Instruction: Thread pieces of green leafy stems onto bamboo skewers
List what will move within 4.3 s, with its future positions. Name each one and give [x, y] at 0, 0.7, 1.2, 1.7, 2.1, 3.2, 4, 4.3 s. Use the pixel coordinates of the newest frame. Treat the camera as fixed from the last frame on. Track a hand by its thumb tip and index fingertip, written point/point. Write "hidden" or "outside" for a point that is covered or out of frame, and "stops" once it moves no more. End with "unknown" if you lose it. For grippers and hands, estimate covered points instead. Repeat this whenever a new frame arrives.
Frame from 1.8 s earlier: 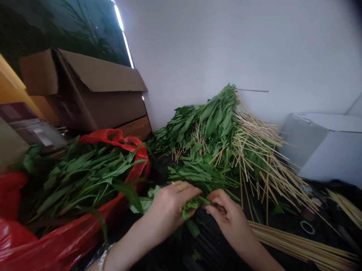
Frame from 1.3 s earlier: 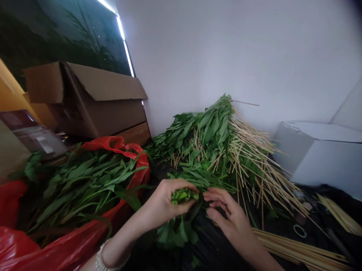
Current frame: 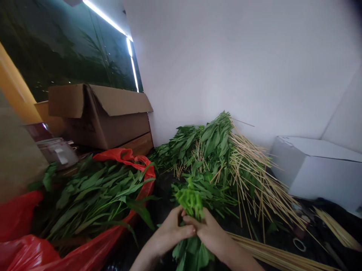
bunch of trimmed leafy stem pieces: [191, 215] [142, 203] [155, 180] [169, 170] [172, 170] stops
small heap of loose leafy stems: [212, 196] [208, 195] [201, 197] [199, 203] [203, 197] [197, 201] [194, 200] [194, 200]
green stem with narrow leaves: hidden hidden hidden hidden hidden hidden [196, 186] [198, 194]
left hand: [195, 226]/[195, 207] [157, 199]/[159, 211] [166, 178]/[166, 184] [172, 179]/[169, 170] [175, 176]/[177, 172] [170, 225]/[184, 215] [184, 220]/[188, 215] [182, 205]/[186, 200]
right hand: [183, 219]/[181, 211] [186, 212]/[181, 182] [209, 201]/[196, 192] [207, 209]/[194, 200] [196, 222]/[186, 210] [227, 209]/[223, 211] [214, 199]/[213, 206] [214, 205]/[213, 210]

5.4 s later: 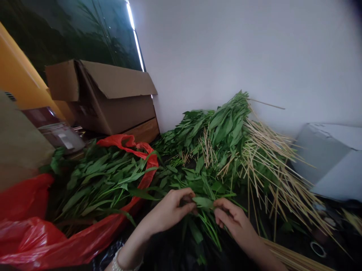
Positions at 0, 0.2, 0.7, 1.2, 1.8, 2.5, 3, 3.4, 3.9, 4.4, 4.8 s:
green stem with narrow leaves: [203, 204] [201, 206] [199, 205] [198, 204] [187, 197] [190, 175] [204, 193] [207, 191] [206, 180] [207, 180] [214, 170]
left hand: [197, 205]/[198, 208] [197, 205]/[204, 213] [192, 207]/[197, 209] [191, 203]/[191, 210] [146, 173]/[146, 169] [143, 175]/[144, 169] [186, 184]/[186, 181] [194, 191]/[194, 186] [175, 179]/[176, 182] [191, 194]/[192, 182] [166, 166]/[167, 155]
right hand: [214, 209]/[212, 212] [215, 205]/[213, 214] [214, 208]/[212, 214] [211, 213]/[208, 216] [224, 198]/[220, 199] [231, 197]/[230, 190] [211, 215]/[216, 210] [220, 207]/[226, 207] [229, 195]/[229, 200] [231, 196]/[229, 197] [239, 198]/[234, 195]

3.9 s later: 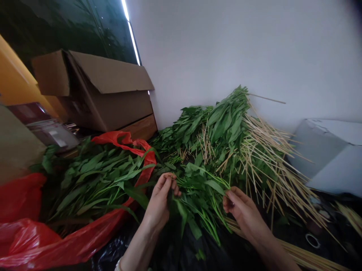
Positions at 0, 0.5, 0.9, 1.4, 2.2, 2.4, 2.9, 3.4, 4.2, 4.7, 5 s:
green stem with narrow leaves: [205, 177] [206, 177] [213, 166] [206, 176] [209, 193] [208, 196] [203, 195] [203, 204] [203, 202] [205, 190] [208, 201]
left hand: [172, 176]/[174, 179] [189, 191]/[191, 178] [164, 163]/[164, 151] [177, 155]/[182, 151] [208, 196]/[210, 194] [201, 193]/[204, 191] [190, 186]/[194, 191] [196, 188]/[200, 187] [176, 182]/[179, 188] [175, 186]/[178, 184] [193, 212]/[205, 206]
right hand: [227, 191]/[227, 196] [229, 192]/[228, 193] [237, 194]/[233, 190] [231, 192]/[222, 190] [220, 200]/[212, 204] [220, 202]/[218, 201] [215, 206]/[212, 205] [217, 208]/[214, 206] [217, 208]/[214, 216] [216, 206]/[216, 217] [215, 210]/[214, 219]

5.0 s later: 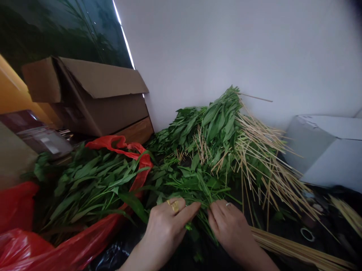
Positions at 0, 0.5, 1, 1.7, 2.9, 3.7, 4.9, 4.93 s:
green stem with narrow leaves: [204, 202] [198, 218] [192, 226] [195, 217] hidden hidden hidden hidden
branching green leafy stem: hidden hidden hidden hidden [206, 176] [226, 169] [203, 183] [203, 183]
left hand: [189, 213]/[200, 206] [194, 221]/[195, 220] [188, 229]/[193, 234] [203, 213]/[204, 217] [172, 183]/[176, 191] [177, 145]/[177, 144] [195, 193]/[200, 191] [195, 194]/[200, 191]
right hand: [211, 210]/[211, 219] [206, 220]/[202, 221] [203, 227]/[202, 240] [206, 221]/[204, 225] [222, 196]/[220, 198] [232, 202]/[230, 200] [215, 207]/[211, 203] [215, 207]/[210, 203]

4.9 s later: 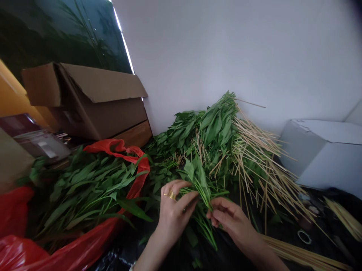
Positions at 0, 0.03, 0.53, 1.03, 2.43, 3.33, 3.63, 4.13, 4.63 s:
branching green leafy stem: [201, 187] [201, 187] [200, 203] [199, 202] [193, 199] [198, 204] [205, 209] [203, 214] [199, 220]
left hand: [193, 197]/[198, 194] [193, 198]/[198, 195] [197, 203]/[201, 201] [189, 198]/[193, 199] unknown
right hand: [213, 211]/[209, 207] [213, 211]/[209, 207] [210, 209]/[207, 208] [212, 208]/[208, 206] [210, 209]/[212, 223] [211, 209]/[216, 226] [209, 212]/[216, 228] [209, 214]/[215, 233] [204, 224]/[206, 236]

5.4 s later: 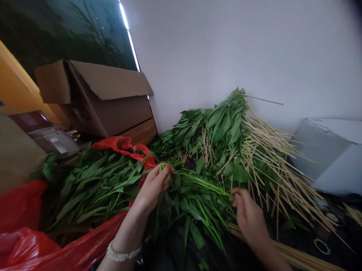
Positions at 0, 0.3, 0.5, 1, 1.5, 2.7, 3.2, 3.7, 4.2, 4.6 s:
long green leafy stem: [205, 184] [216, 167] [209, 169] [200, 181] [198, 196] [200, 186] [205, 178] [197, 188] [199, 201] [201, 195]
left hand: [172, 165]/[173, 172] [175, 148]/[175, 147] [177, 154]/[174, 147] [173, 172]/[176, 170] [181, 192]/[185, 189] [160, 175]/[163, 175] [173, 201]/[179, 205] [209, 255]/[221, 255] [192, 197]/[192, 200] [185, 184]/[190, 185]
right hand: [237, 197]/[230, 195] [241, 190]/[237, 193] [235, 193]/[233, 195] [228, 203]/[228, 204] [230, 211]/[223, 207] [230, 206]/[227, 203] [232, 201]/[230, 198] [223, 205]/[221, 209] [219, 211]/[216, 212] [218, 211]/[215, 211]

